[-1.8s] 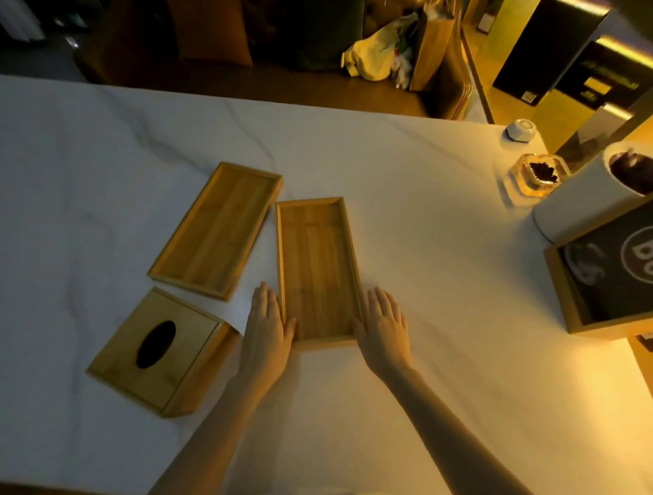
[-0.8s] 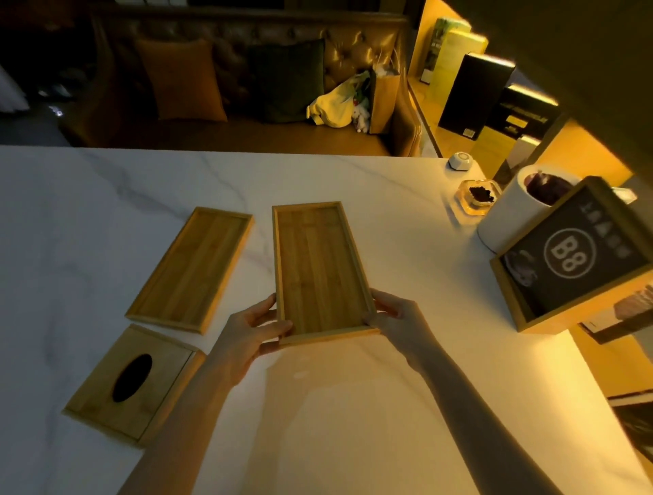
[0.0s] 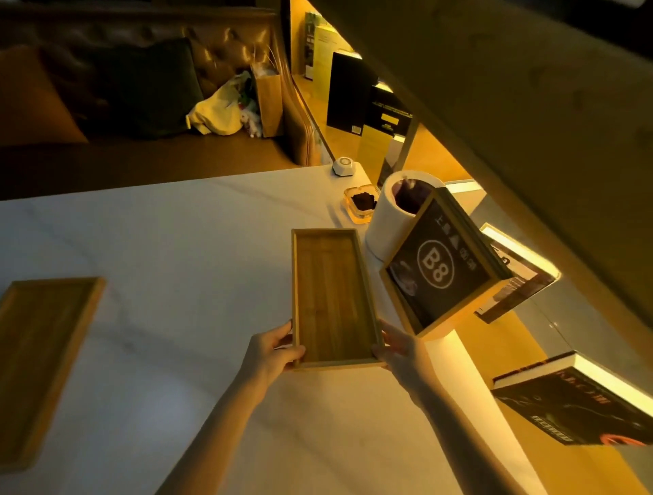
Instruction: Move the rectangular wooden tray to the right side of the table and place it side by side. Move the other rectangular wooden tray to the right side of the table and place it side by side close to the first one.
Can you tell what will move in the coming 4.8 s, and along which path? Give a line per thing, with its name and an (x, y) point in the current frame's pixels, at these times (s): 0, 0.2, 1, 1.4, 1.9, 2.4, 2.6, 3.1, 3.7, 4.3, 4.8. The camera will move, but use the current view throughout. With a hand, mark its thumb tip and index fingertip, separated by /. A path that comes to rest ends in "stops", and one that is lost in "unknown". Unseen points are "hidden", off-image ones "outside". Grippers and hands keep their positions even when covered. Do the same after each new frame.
rectangular wooden tray: (333, 296) (342, 292) (346, 290) (347, 288) (351, 287) stops
left hand: (303, 346)/(300, 322) (313, 339)/(309, 317) (322, 336)/(313, 311) (328, 342)/(315, 316) (340, 345)/(324, 321) (345, 353)/(333, 323) (346, 354)/(334, 323) (350, 354)/(334, 322) (344, 344)/(337, 326) (115, 332)/(110, 350) outside
right hand: (376, 343)/(371, 316) (383, 338)/(378, 312) (389, 336)/(389, 319) (364, 361)/(373, 339) (381, 361)/(388, 331) (385, 357)/(397, 327) (384, 359)/(398, 327) (385, 362)/(398, 329) (378, 349)/(388, 329) (194, 306)/(213, 316) (43, 392)/(62, 356)

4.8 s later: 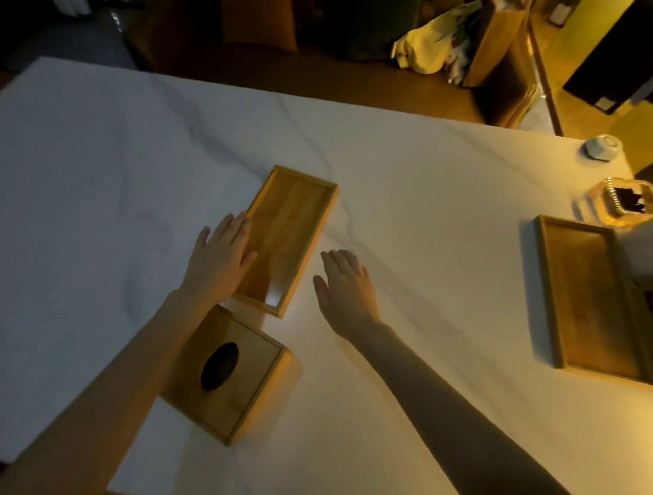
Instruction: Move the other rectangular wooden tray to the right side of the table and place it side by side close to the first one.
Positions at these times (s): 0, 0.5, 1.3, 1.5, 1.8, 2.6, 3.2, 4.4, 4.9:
rectangular wooden tray: (280, 239) (279, 240) (368, 215) (430, 216) (483, 253) (486, 270) (486, 272) (509, 280) (511, 282)
left hand: (252, 249)/(246, 217) (226, 262)/(229, 258) (324, 252)/(330, 230) (389, 259)/(391, 233) (452, 286)/(454, 264) (458, 301)/(453, 278) (451, 308)/(444, 284) (497, 359)/(467, 315) (501, 363)/(472, 318)
right hand: (318, 272)/(327, 247) (282, 285)/(299, 271) (414, 288)/(416, 254) (485, 305)/(486, 264) (544, 342)/(538, 305) (537, 338)/(531, 314) (535, 337)/(529, 322) (527, 391)/(538, 360) (533, 391)/(542, 363)

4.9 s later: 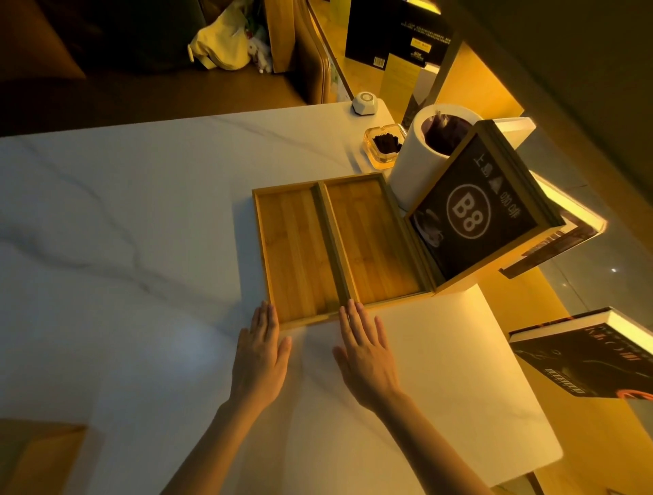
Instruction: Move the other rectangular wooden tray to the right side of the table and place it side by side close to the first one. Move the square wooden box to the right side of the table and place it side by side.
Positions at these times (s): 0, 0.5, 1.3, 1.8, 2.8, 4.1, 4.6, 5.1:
square wooden tissue box: (29, 461) (29, 461) (29, 461) (29, 461) (68, 397) (436, 358) (438, 355) (447, 355)
left hand: (290, 335)/(270, 301) (287, 333)/(269, 301) (151, 374)/(153, 385) outside outside (408, 369)/(384, 352) (417, 374)/(384, 325) (428, 377)/(402, 315)
right hand: (336, 344)/(345, 313) (334, 340)/(341, 302) (242, 338)/(232, 342) (11, 483)/(19, 438) (61, 426)/(109, 403) (488, 379)/(494, 361) (487, 370)/(500, 352) (489, 384)/(499, 366)

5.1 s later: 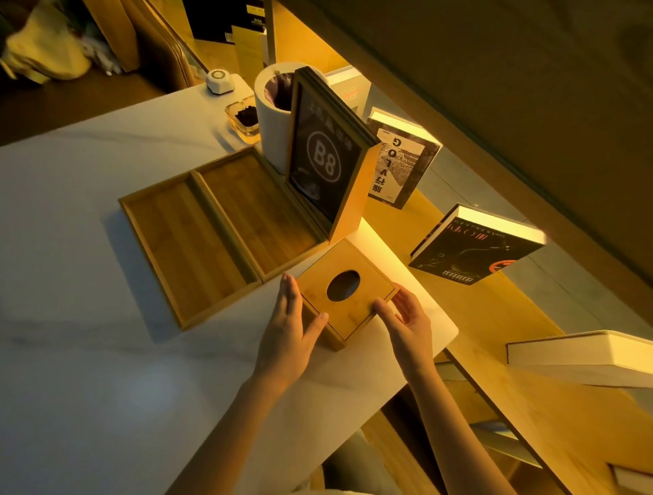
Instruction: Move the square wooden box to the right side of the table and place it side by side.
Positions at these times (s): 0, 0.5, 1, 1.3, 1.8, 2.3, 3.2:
square wooden tissue box: (343, 288) (341, 288) (348, 274) (356, 260) (368, 244) stops
left hand: (326, 311)/(288, 267) (327, 323)/(297, 279) (338, 310)/(308, 270) (343, 295)/(319, 252) (355, 277)/(330, 237) (360, 270)/(336, 230) (316, 247)/(310, 234)
right hand: (373, 296)/(386, 280) (351, 318)/(380, 282) (346, 312)/(379, 275) (354, 298)/(387, 263) (365, 279)/(395, 247) (369, 271)/(399, 240) (327, 258)/(328, 240)

